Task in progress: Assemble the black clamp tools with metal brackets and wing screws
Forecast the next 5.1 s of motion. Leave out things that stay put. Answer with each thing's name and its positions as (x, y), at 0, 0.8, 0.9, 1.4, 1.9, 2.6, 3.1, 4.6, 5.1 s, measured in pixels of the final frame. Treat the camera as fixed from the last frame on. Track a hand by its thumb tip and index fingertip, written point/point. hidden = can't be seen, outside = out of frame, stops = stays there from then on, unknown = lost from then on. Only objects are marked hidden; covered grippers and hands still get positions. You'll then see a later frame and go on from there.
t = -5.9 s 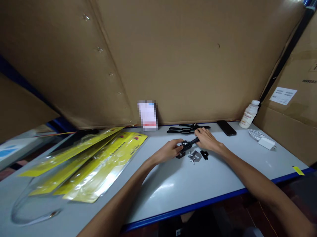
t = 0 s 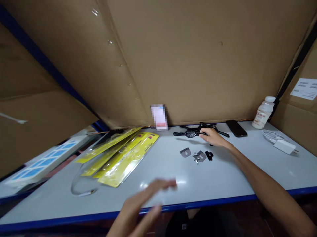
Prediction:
black two-handled clamp tool: (191, 134) (182, 125) (176, 130) (164, 127) (162, 127) (172, 135) (176, 135) (182, 139) (185, 141)
slotted silver metal plate: (185, 153) (185, 153) (185, 153) (185, 152) (191, 143) (198, 133) (201, 137) (192, 143) (184, 140)
left hand: (168, 210)/(176, 185) (186, 133)/(191, 143) (186, 132)/(190, 143) (166, 126)/(168, 135) (165, 126)/(167, 133) (174, 137)/(176, 139) (176, 137)/(178, 142) (180, 137)/(183, 148) (187, 142)/(184, 150)
right hand: (200, 135)/(202, 138) (184, 139)/(186, 142) (182, 143)/(181, 143) (187, 155)/(183, 153) (186, 153)/(183, 154) (199, 131)/(197, 133) (202, 130)/(194, 133) (190, 138)/(193, 143) (187, 141)/(191, 144)

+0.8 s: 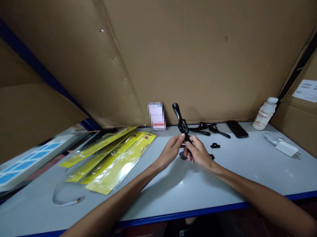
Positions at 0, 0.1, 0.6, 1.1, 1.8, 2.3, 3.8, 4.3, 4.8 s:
black two-handled clamp tool: (183, 126) (176, 131) (162, 127) (160, 128) (171, 136) (175, 137) (182, 141) (185, 143) (185, 144)
slotted silver metal plate: (182, 155) (183, 155) (185, 154) (191, 145) (199, 134) (201, 138) (193, 146) (184, 142) (184, 142)
left hand: (188, 135)/(192, 145) (187, 134)/(190, 146) (164, 127)/(167, 137) (163, 126)/(166, 134) (173, 138)/(175, 141) (175, 138)/(178, 145) (180, 138)/(183, 151) (187, 144)/(185, 153) (186, 144)/(184, 153)
right hand: (184, 142)/(186, 144) (182, 145)/(181, 145) (187, 158)/(183, 155) (186, 156)/(183, 156) (200, 132)/(197, 134) (202, 131)/(194, 134) (191, 140)/(194, 145) (188, 143)/(191, 146) (189, 142)/(191, 147)

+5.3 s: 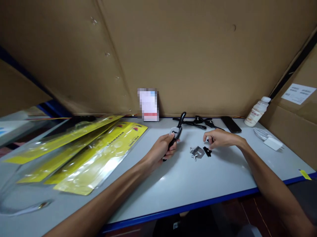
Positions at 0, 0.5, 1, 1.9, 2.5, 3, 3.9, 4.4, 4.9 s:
black two-handled clamp tool: (176, 134) (178, 134) (186, 137) (188, 138) (185, 139) (187, 154) (191, 147) (191, 151) (190, 151)
slotted silver metal plate: (175, 132) (177, 132) (183, 136) (185, 137) (184, 138) (187, 151) (189, 144) (189, 146) (188, 147)
small black cap bracket: (208, 151) (207, 150) (187, 137) (189, 136) (197, 130) (191, 150) (193, 146) (193, 150) (192, 150)
left hand: (177, 133)/(178, 141) (177, 134)/(180, 143) (185, 137)/(183, 147) (192, 139)/(189, 149) (187, 139)/(181, 147) (193, 142)/(182, 161) (192, 149)/(181, 156) (190, 151)/(179, 160) (190, 151)/(176, 161)
right hand: (209, 150)/(206, 145) (208, 155)/(212, 149) (188, 135)/(194, 140) (186, 137)/(191, 145) (196, 130)/(201, 131) (195, 146)/(194, 150) (203, 123)/(207, 133) (206, 124)/(204, 126) (205, 126)/(202, 127)

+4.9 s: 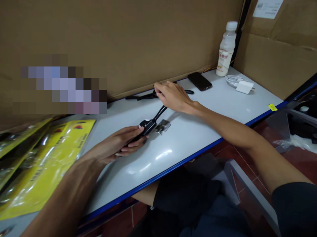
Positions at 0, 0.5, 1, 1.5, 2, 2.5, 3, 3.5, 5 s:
black two-handled clamp tool: (148, 127) (142, 122) (134, 118) (133, 118) (133, 120) (134, 121) (138, 127) (137, 129) (136, 130)
slotted silver metal plate: (144, 124) (137, 120) (129, 117) (129, 117) (128, 118) (128, 119) hidden hidden hidden
small black cap bracket: (149, 125) (142, 121) (134, 118) (134, 117) (133, 118) (134, 119) (138, 125) hidden hidden
small silver wing screw: (158, 128) (158, 128) (158, 128) (158, 128) (156, 121) (153, 114) (142, 119) stops
left hand: (148, 128)/(135, 143) (140, 125)/(136, 136) (134, 121)/(135, 130) (134, 120)/(132, 129) (133, 121)/(131, 130) (134, 120)/(132, 130) (142, 124)/(137, 133) (142, 123)/(134, 135) (141, 125)/(132, 136)
right hand: (160, 92)/(158, 95) (159, 71)/(168, 86) (172, 103)/(171, 104) (158, 125)/(156, 127) (157, 121)/(159, 121) (151, 116)/(156, 117) (142, 119)/(146, 121) (142, 122)/(146, 128) (142, 121)/(147, 125)

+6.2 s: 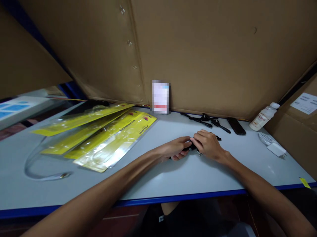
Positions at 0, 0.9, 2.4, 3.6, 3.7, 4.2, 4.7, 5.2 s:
left hand: (193, 144)/(193, 147) (193, 144)/(197, 141) (195, 144)/(198, 142) (192, 142)/(197, 135) (192, 142)/(197, 134) (192, 141)/(198, 135) (192, 142)/(198, 139) (191, 142)/(196, 140)
right hand: (192, 138)/(196, 145) (196, 136)/(197, 142) (198, 134)/(204, 142) (202, 141)/(199, 141) (202, 141)/(200, 140) (201, 141)/(199, 141) (200, 141)/(199, 142) (203, 142)/(196, 138)

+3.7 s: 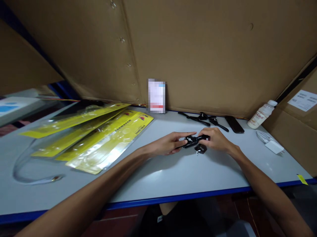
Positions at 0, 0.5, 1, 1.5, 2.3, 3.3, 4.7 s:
black two-handled clamp tool: (191, 142) (190, 141) (189, 141) (188, 142) (188, 146) stops
left hand: (189, 141)/(194, 134) (189, 141)/(195, 135) (189, 141)/(195, 138) (188, 142)/(194, 140) (190, 145)/(191, 145) (192, 147)/(191, 147) (190, 148)/(191, 148)
right hand: (200, 140)/(197, 140) (199, 140)/(197, 140) (198, 140)/(196, 141) (200, 141)/(193, 137) (191, 144)/(185, 143) (191, 146)/(186, 146) (191, 147)/(185, 143)

